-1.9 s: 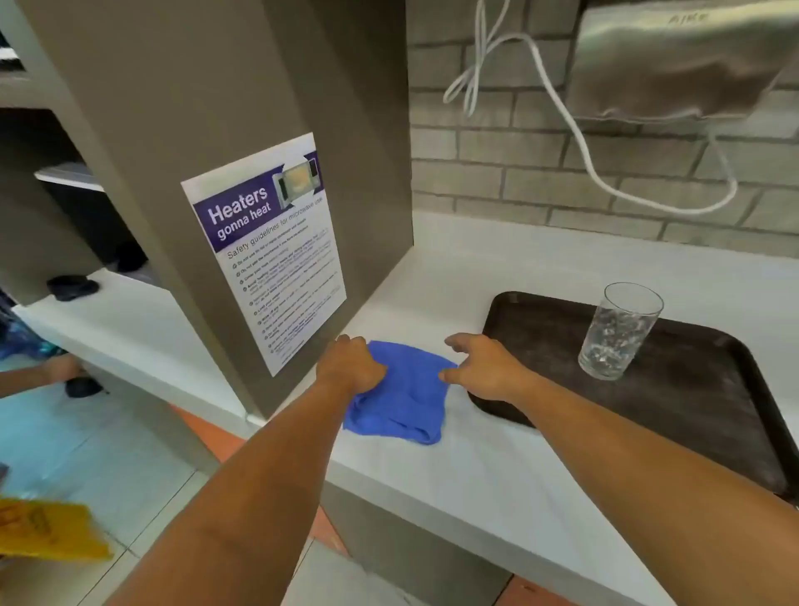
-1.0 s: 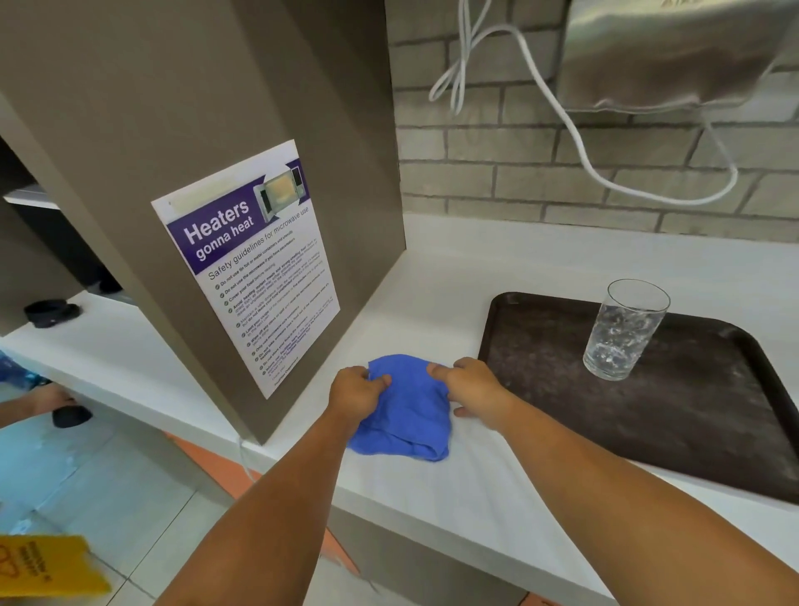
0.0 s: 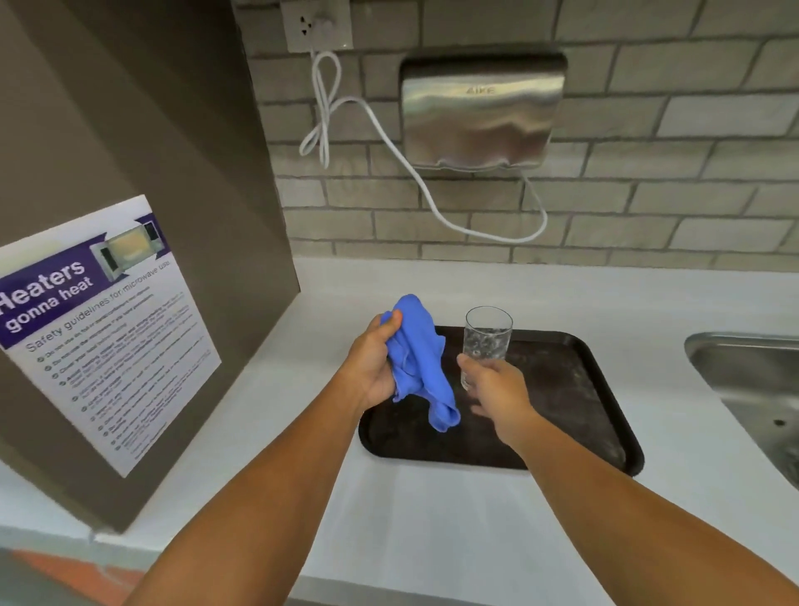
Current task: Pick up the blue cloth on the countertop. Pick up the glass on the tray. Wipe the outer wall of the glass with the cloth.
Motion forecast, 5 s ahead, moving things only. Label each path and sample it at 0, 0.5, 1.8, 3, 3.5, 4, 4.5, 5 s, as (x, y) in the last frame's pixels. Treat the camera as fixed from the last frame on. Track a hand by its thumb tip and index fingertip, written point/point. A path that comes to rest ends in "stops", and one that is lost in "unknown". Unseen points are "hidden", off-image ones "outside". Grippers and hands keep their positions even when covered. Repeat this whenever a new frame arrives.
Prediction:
blue cloth: (419, 360) (451, 357) (444, 316) (469, 246) (481, 242) (465, 274) (484, 219) (463, 239)
clear drinking glass: (486, 347) (486, 347) (476, 326) (492, 270) (502, 270) (496, 272) (501, 269) (493, 270)
left hand: (401, 314)/(411, 318) (433, 315)/(434, 321) (433, 278)/(435, 287) (485, 227)/(474, 213) (495, 227)/(503, 228) (450, 236)/(471, 254) (505, 219)/(502, 200) (459, 211)/(477, 227)
right hand: (458, 356)/(465, 368) (496, 341)/(515, 328) (476, 297)/(453, 311) (494, 213)/(455, 240) (505, 215)/(468, 244) (507, 213)/(467, 262) (513, 213)/(467, 242) (511, 213)/(471, 256)

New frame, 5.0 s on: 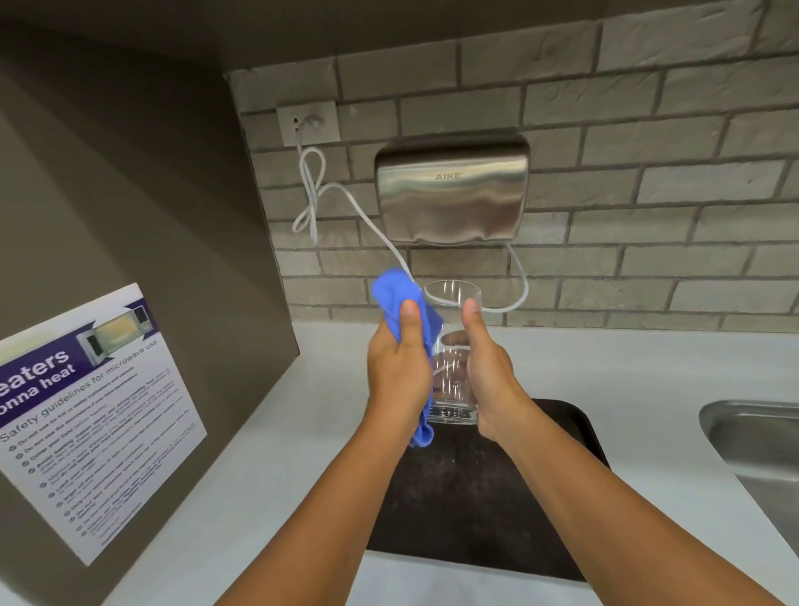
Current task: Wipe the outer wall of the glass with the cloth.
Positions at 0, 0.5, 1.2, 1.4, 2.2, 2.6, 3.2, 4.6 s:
blue cloth: (412, 327) (416, 347) (419, 300) (410, 342) (402, 304) (407, 358) (369, 312) (394, 373)
clear drinking glass: (453, 352) (451, 350) (449, 340) (444, 344) (440, 339) (439, 350) (410, 351) (423, 349)
left hand: (408, 300)/(432, 312) (414, 298)/(432, 335) (436, 298)/(432, 272) (405, 297)/(429, 318) (421, 298)/(426, 284) (393, 305)/(425, 333) (381, 311)/(388, 296) (375, 316)/(409, 339)
right hand: (466, 298)/(434, 336) (468, 298)/(422, 332) (455, 286)/(416, 321) (465, 293)/(416, 329) (437, 295)/(417, 299) (450, 316)/(412, 329) (408, 312)/(390, 329) (436, 317)/(399, 332)

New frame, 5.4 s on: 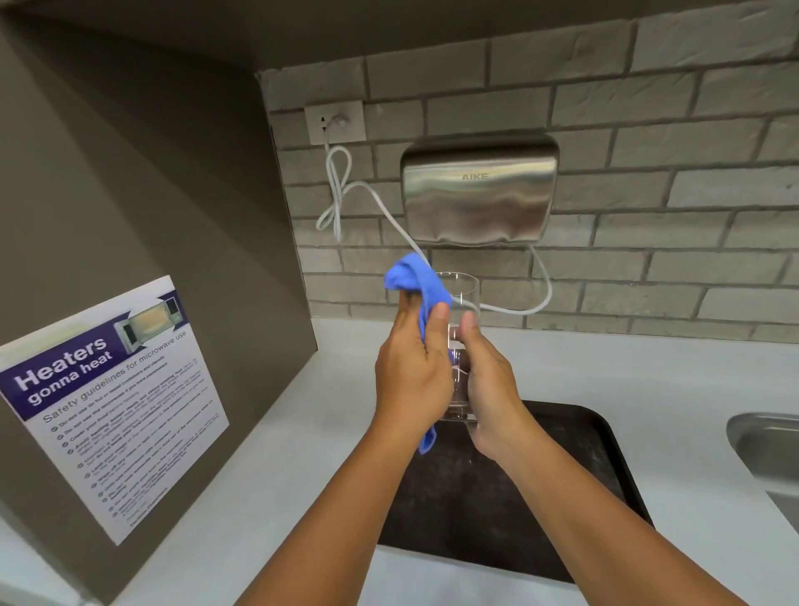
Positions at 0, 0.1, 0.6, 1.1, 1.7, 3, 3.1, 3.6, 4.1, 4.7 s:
blue cloth: (422, 302) (417, 342) (424, 301) (414, 361) (425, 298) (427, 283) (435, 281) (419, 294) (422, 354) (418, 328)
left hand: (440, 301)/(451, 292) (414, 298)/(438, 333) (444, 305)/(435, 270) (386, 311)/(423, 332) (449, 304)/(438, 268) (441, 289)/(444, 275) (452, 291)/(447, 259) (430, 289)/(441, 289) (404, 297)/(437, 317) (428, 306)/(442, 341)
right hand: (461, 309)/(427, 329) (470, 315)/(426, 334) (463, 307)/(426, 328) (461, 311)/(434, 336) (446, 314)/(426, 340) (460, 325)/(429, 332) (457, 322)/(426, 327) (461, 312)/(431, 326) (483, 317)/(433, 329) (463, 320)/(445, 330)

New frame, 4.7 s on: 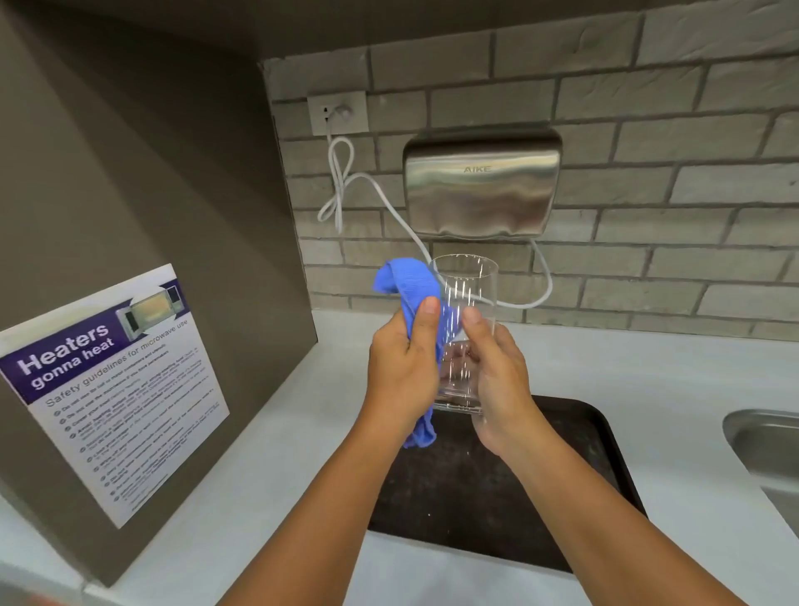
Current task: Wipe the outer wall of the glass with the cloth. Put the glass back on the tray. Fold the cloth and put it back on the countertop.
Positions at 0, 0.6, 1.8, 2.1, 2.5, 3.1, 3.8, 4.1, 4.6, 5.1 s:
blue cloth: (418, 319) (417, 344) (423, 380) (416, 384) (402, 402) (398, 412) (391, 411) (381, 412) (336, 419) (284, 457)
clear drinking glass: (463, 334) (456, 340) (451, 357) (472, 383) (491, 416) stops
left hand: (428, 296)/(441, 331) (417, 301)/(434, 338) (411, 322)/(436, 342) (381, 340)/(409, 347) (374, 357)/(398, 358) (376, 371)/(393, 371) (367, 370)/(382, 367) (356, 375)/(376, 370) (311, 391)/(334, 385) (264, 433)/(281, 426)
right hand: (463, 310)/(445, 321) (433, 322)/(429, 333) (431, 353)/(440, 339) (453, 384)/(469, 358) (471, 430)/(492, 400) (471, 432)/(495, 402) (464, 435)/(494, 400) (474, 437)/(513, 400) (361, 410)/(349, 418) (305, 449)/(303, 438)

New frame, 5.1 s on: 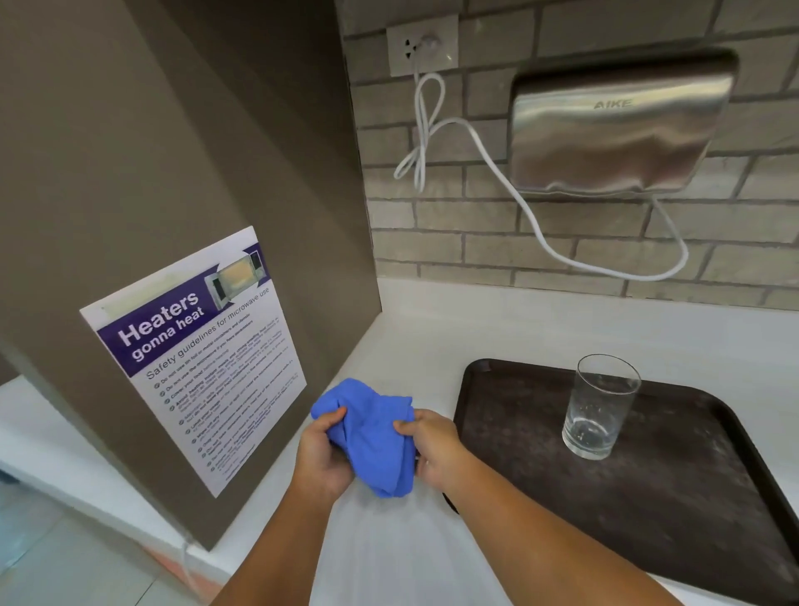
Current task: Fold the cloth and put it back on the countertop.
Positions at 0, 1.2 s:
blue cloth: (372, 435) (363, 467)
left hand: (351, 409)/(368, 403) (351, 481)/(342, 422)
right hand: (391, 427)/(390, 416) (367, 502)/(398, 425)

